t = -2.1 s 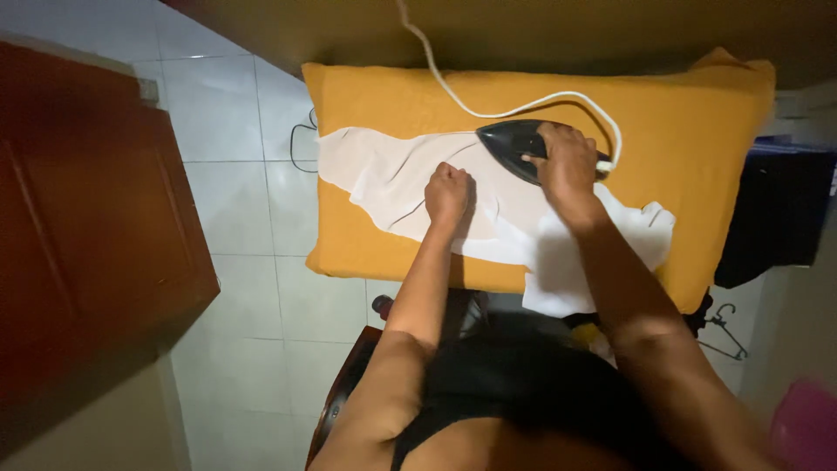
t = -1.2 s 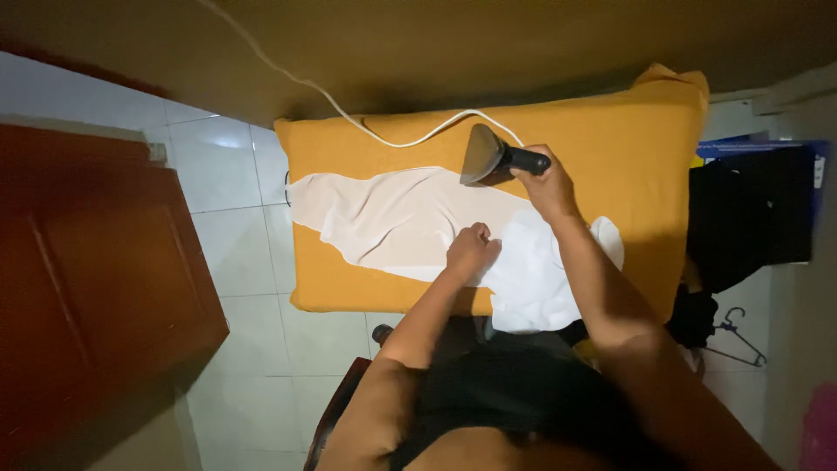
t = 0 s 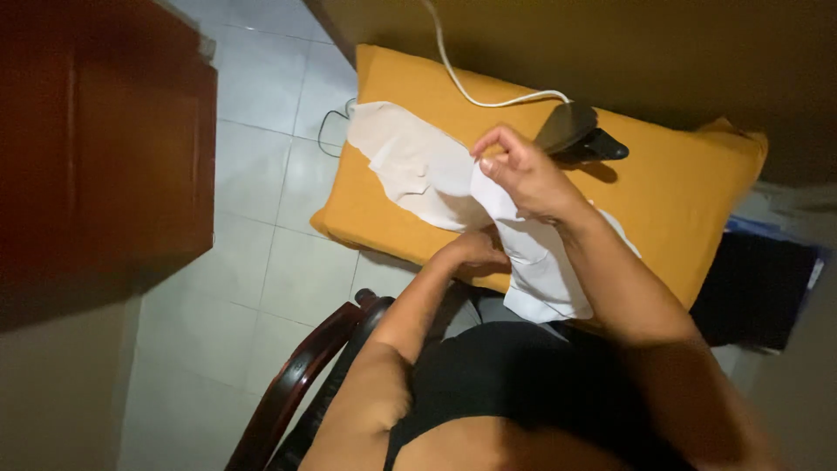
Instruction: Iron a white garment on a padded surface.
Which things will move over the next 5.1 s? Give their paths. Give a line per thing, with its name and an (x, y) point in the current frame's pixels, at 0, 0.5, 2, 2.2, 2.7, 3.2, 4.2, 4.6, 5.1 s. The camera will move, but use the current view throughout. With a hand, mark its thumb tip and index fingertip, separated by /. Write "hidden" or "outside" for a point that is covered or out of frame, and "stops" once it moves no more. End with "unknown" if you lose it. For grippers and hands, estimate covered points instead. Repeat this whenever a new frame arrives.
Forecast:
white garment: (487, 209) (440, 212) (415, 172) (410, 170) (430, 169) (413, 201) (437, 211) (437, 205) (456, 210)
left hand: (510, 264)/(507, 249) (440, 219)/(454, 191) (244, 158)/(290, 109) (201, 134)/(244, 76) (339, 169)/(344, 124) (296, 149)/(281, 157) (335, 201)/(321, 163) (360, 226)/(319, 172) (456, 287)/(456, 278)
right hand: (479, 164)/(475, 156) (419, 145)/(413, 103) (430, 147)/(419, 52) (458, 90)/(467, 17) (442, 97)/outside (463, 111)/(500, 57) (481, 175)/(480, 161) (500, 176)/(488, 165) (574, 209)/(560, 209)

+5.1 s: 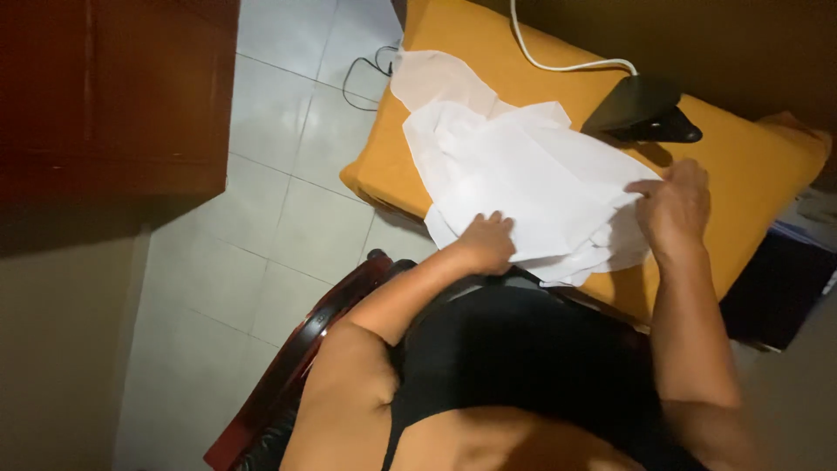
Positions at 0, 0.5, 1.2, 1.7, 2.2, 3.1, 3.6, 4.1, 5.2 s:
white garment: (510, 183) (536, 179) (538, 178) (519, 174) (521, 176) (511, 184) (478, 151) (464, 206) (489, 179)
left hand: (502, 264)/(501, 254) (595, 237)/(576, 224) (556, 228)/(556, 209) (563, 208)/(545, 173) (538, 196)/(536, 187) (470, 180)/(487, 162) (398, 101)/(403, 79) (438, 151)/(462, 122) (427, 130)/(444, 128)
right hand: (644, 197)/(627, 195) (632, 223)/(625, 198) (589, 192)/(575, 179) (546, 185)/(547, 160) (587, 152)/(575, 139) (560, 126)/(545, 107) (527, 80)/(524, 48) (466, 172)/(481, 101) (540, 185)/(530, 171)

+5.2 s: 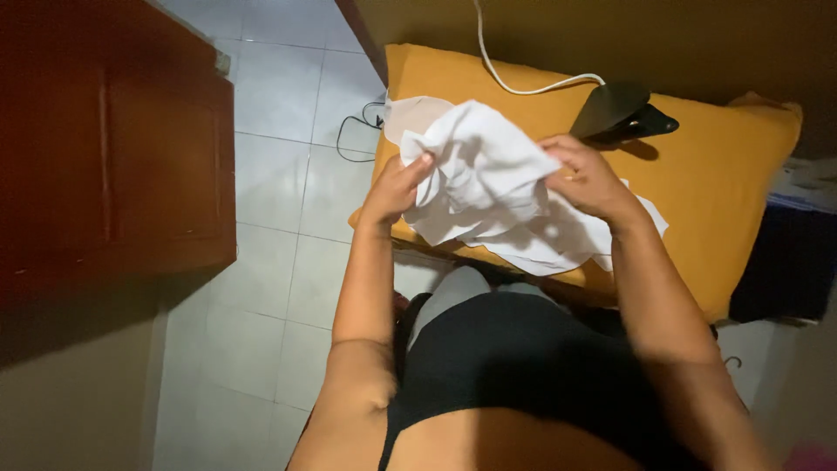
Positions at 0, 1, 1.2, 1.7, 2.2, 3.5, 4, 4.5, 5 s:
white garment: (494, 190) (496, 198) (495, 193) (514, 225) (540, 225) (505, 193) (494, 194) (490, 197) (478, 189)
left hand: (430, 155)/(445, 152) (464, 150)/(453, 141) (463, 149)/(461, 144) (487, 216)/(486, 206) (495, 187)/(496, 181) (480, 148)/(456, 119) (404, 137)/(385, 124) (429, 131)/(417, 117) (404, 122)/(404, 115)
right hand: (542, 187)/(530, 176) (503, 161)/(505, 155) (509, 168)/(502, 152) (526, 172)/(524, 165) (544, 166)/(537, 160) (527, 177)/(528, 162) (538, 186)/(536, 173) (503, 149)/(510, 129) (509, 108)/(514, 110)

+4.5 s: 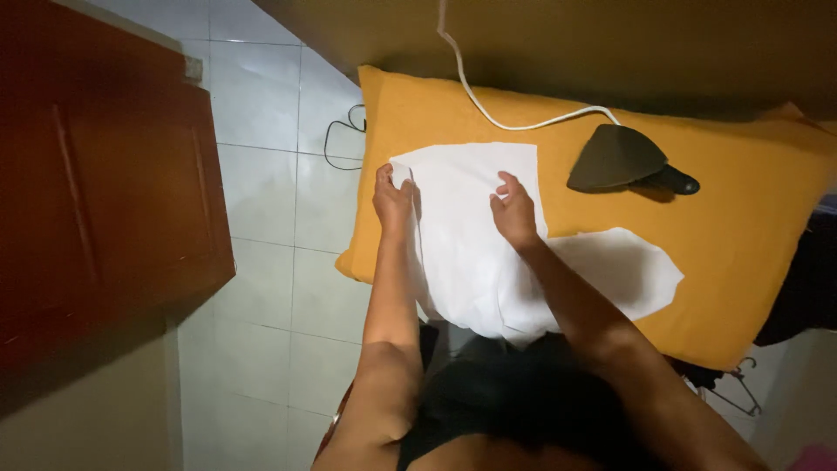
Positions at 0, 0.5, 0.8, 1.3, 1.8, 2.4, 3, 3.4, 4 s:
black corded clothes iron: (628, 162) (628, 162) (628, 162) (628, 162) (628, 162) (584, 153) (477, 228) (452, 168) (428, 182)
white garment: (481, 242) (468, 235) (471, 233) (478, 231) (482, 238) (482, 238) (482, 238) (463, 235) (458, 239)
left hand: (408, 182)/(392, 166) (380, 171)/(379, 163) (377, 164)/(366, 156) (459, 197)/(439, 167) (634, 253)/(638, 220) (626, 255)/(612, 224) (462, 290)/(455, 287) (402, 241)/(394, 230) (359, 202)/(355, 202)
right hand: (492, 196)/(500, 173) (497, 149)/(503, 150) (495, 155)/(504, 139) (509, 216)/(518, 189) (628, 211)/(644, 206) (605, 171)/(623, 156) (456, 248)/(461, 227) (426, 168)/(441, 155) (407, 184)/(414, 170)

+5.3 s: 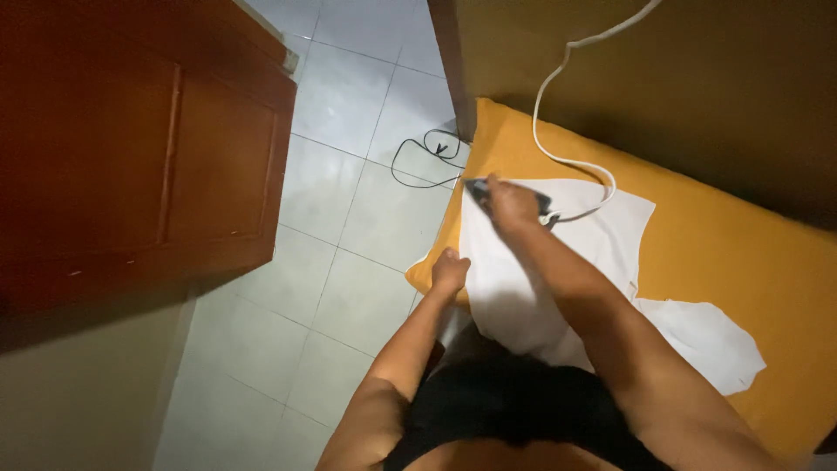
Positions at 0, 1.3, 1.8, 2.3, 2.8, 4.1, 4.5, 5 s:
black corded clothes iron: (507, 201) (606, 228) (621, 243) (562, 258) (537, 298) (665, 236) (741, 239) (730, 245)
left hand: (466, 261)/(458, 262) (598, 263)/(602, 235) (657, 275)/(663, 248) (586, 280)/(586, 257) (561, 311)/(559, 300) (693, 297)/(693, 252) (779, 340)/(789, 289) (783, 357)/(792, 307)
right hand: (487, 197)/(491, 187) (592, 222)/(600, 219) (598, 245)/(607, 222) (556, 258)/(564, 238) (523, 295)/(525, 278) (681, 246)/(689, 236) (747, 249)/(770, 248) (743, 266)/(760, 263)

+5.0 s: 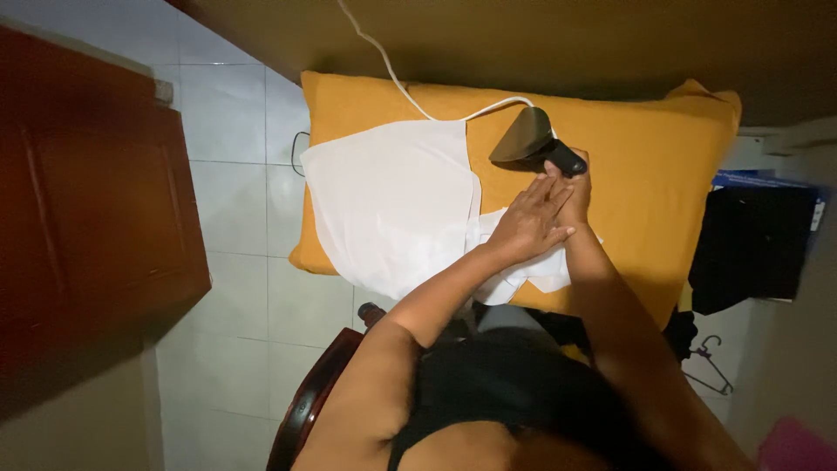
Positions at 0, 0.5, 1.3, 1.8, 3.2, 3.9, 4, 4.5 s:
white garment: (418, 216) (418, 216) (427, 220) (423, 222) (399, 205) (404, 204) stops
left hand: (573, 233)/(569, 185) (493, 219)/(487, 202) (383, 223)/(373, 214) (335, 233)/(304, 230) (332, 197)/(316, 195) (331, 205)/(333, 207) (334, 207)/(338, 211) (335, 218)/(337, 200)
right hand: (548, 160)/(560, 153) (493, 206)/(492, 193) (437, 212)/(449, 212) (440, 214)/(462, 202) (389, 195)/(390, 167) (415, 196)/(425, 186) (412, 198)/(426, 190) (441, 203)/(445, 203)

